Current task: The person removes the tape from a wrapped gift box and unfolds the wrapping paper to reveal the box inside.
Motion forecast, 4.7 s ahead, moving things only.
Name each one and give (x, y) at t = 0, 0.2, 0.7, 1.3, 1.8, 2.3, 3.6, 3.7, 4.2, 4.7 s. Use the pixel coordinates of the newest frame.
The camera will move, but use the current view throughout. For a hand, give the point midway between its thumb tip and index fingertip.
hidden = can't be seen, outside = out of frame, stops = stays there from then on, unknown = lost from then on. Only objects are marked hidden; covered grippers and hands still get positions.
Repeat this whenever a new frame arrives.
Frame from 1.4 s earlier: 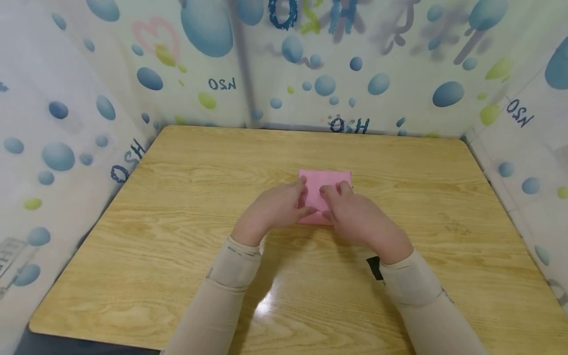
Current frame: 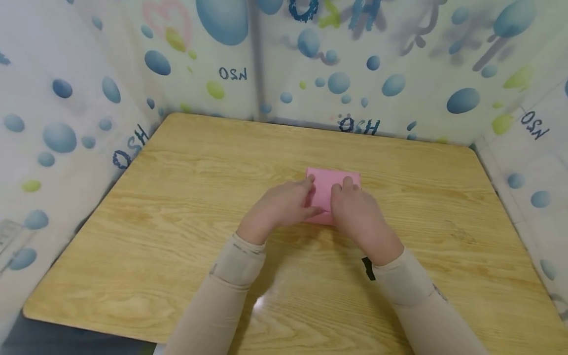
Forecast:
pink gift box: (331, 193) (331, 193) (331, 193) (331, 193) (331, 193) (331, 193) (331, 193) (336, 196) (332, 194) (320, 194)
pink wrapping paper: (331, 193) (331, 193) (331, 193) (331, 193) (331, 193) (331, 193) (331, 193) (336, 196) (332, 194) (320, 194)
left hand: (314, 193) (313, 193) (309, 192) (310, 208) (314, 205) (314, 210) (318, 204) (317, 203) (307, 191) (305, 178)
right hand: (333, 203) (333, 205) (331, 207) (331, 212) (338, 220) (344, 219) (356, 191) (355, 182) (352, 182) (338, 190)

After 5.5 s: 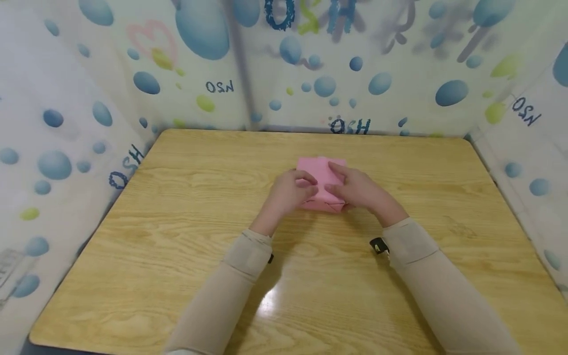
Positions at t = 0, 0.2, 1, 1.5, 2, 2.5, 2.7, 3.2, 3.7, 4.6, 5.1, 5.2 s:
left hand: (313, 187) (313, 188) (313, 200) (306, 227) (296, 219) (295, 186) (295, 186) (297, 198) (296, 196) (299, 199) (298, 186) (298, 187)

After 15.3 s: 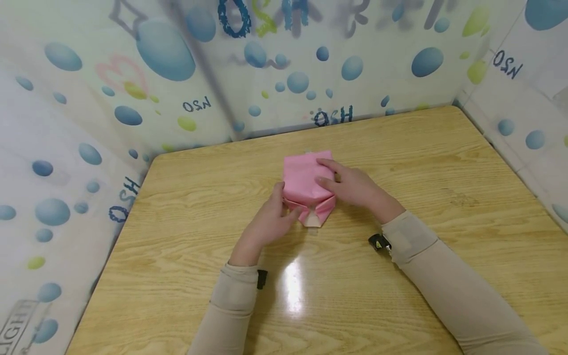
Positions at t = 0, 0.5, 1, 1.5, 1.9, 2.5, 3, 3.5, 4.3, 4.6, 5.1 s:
pink wrapping paper: (308, 185) (309, 185) (307, 185) (309, 186) (309, 186) (325, 191) (322, 188) (309, 184) (313, 182) (311, 180) (307, 177)
left hand: (292, 194) (292, 195) (289, 191) (287, 183) (294, 174) (320, 175) (316, 188) (288, 192) (285, 190) (282, 178) (279, 165)
right hand: (312, 168) (314, 168) (311, 168) (311, 168) (314, 166) (305, 146) (310, 160) (315, 152) (329, 167) (324, 164) (319, 161)

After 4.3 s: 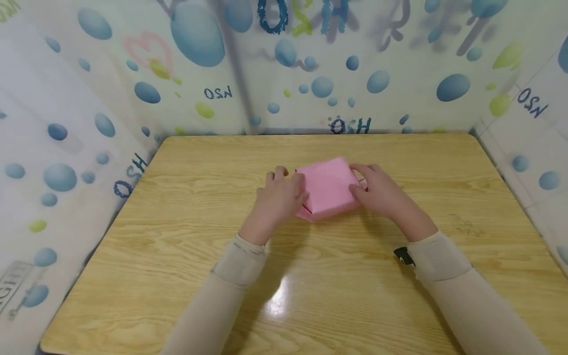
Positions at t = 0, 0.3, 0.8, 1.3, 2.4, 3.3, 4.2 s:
pink wrapping paper: (328, 187) (327, 185) (324, 181) (324, 213) (320, 241) (321, 238) (327, 243)
left hand: (299, 191) (298, 180) (297, 166) (297, 197) (281, 274) (291, 188) (305, 207)
right hand: (346, 175) (342, 172) (339, 168) (347, 207) (343, 279) (340, 195) (334, 198)

